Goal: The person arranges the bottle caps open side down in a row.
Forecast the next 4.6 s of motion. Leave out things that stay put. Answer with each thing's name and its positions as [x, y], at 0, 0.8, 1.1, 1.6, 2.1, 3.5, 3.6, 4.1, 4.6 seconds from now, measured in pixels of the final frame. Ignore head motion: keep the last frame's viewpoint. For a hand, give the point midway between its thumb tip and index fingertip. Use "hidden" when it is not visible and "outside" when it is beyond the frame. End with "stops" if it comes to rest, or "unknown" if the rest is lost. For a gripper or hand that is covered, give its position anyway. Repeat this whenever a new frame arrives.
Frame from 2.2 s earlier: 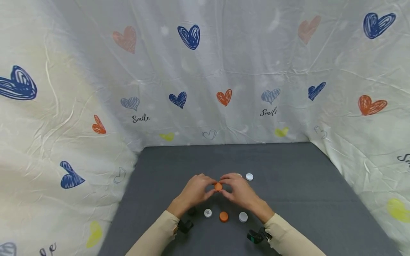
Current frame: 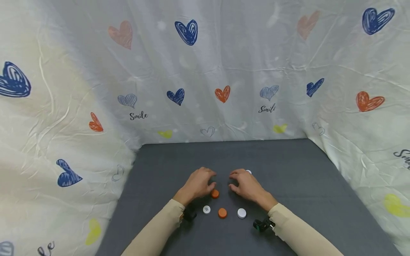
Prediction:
wide plain white bottle cap: [237, 174] [237, 174] [236, 175] [237, 174] [236, 174] [229, 178] [228, 179] [224, 185] [227, 183]
left hand: [215, 179] [230, 171] [232, 173] [231, 177] [231, 176] [225, 179] [224, 180] [220, 186] [220, 186]
right hand: [228, 182] [239, 173] [239, 173] [239, 176] [238, 176] [229, 179] [228, 181] [224, 186] [226, 185]

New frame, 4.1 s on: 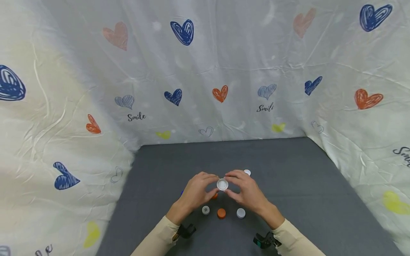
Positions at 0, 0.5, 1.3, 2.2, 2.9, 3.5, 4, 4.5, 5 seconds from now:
wide plain white bottle cap: [222, 185] [225, 183] [223, 184] [223, 188] [228, 185] [232, 187] [230, 192] [229, 195] [229, 195]
left hand: [218, 186] [218, 186] [219, 187] [219, 191] [225, 186] [229, 187] [226, 193] [225, 196] [225, 192]
right hand: [223, 186] [225, 185] [225, 185] [223, 189] [228, 187] [232, 188] [231, 193] [230, 196] [232, 193]

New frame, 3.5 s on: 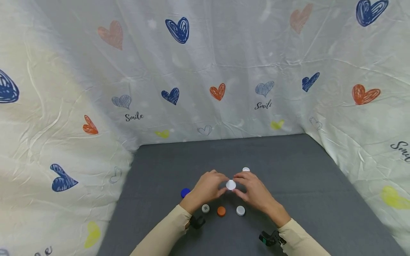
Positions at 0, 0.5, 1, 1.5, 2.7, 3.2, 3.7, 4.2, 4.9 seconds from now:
wide plain white bottle cap: [231, 185] [229, 190] [229, 193] stops
left hand: [228, 186] [225, 192] [224, 194] [224, 190] [235, 169] [239, 167] [242, 169] stops
right hand: [231, 186] [230, 191] [229, 194] [231, 191] [249, 171] stops

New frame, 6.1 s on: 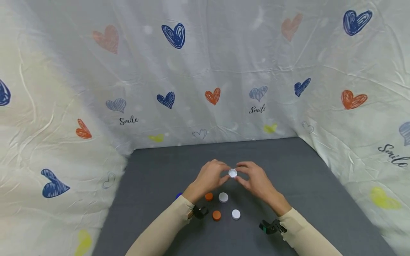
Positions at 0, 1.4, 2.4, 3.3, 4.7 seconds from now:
white bottle cap with green logo: [233, 173] [216, 183] [218, 184] [217, 185] [242, 190]
left hand: [230, 174] [213, 185] [214, 186] [215, 188] [239, 191]
right hand: [233, 175] [216, 185] [218, 185] [218, 186] [242, 191]

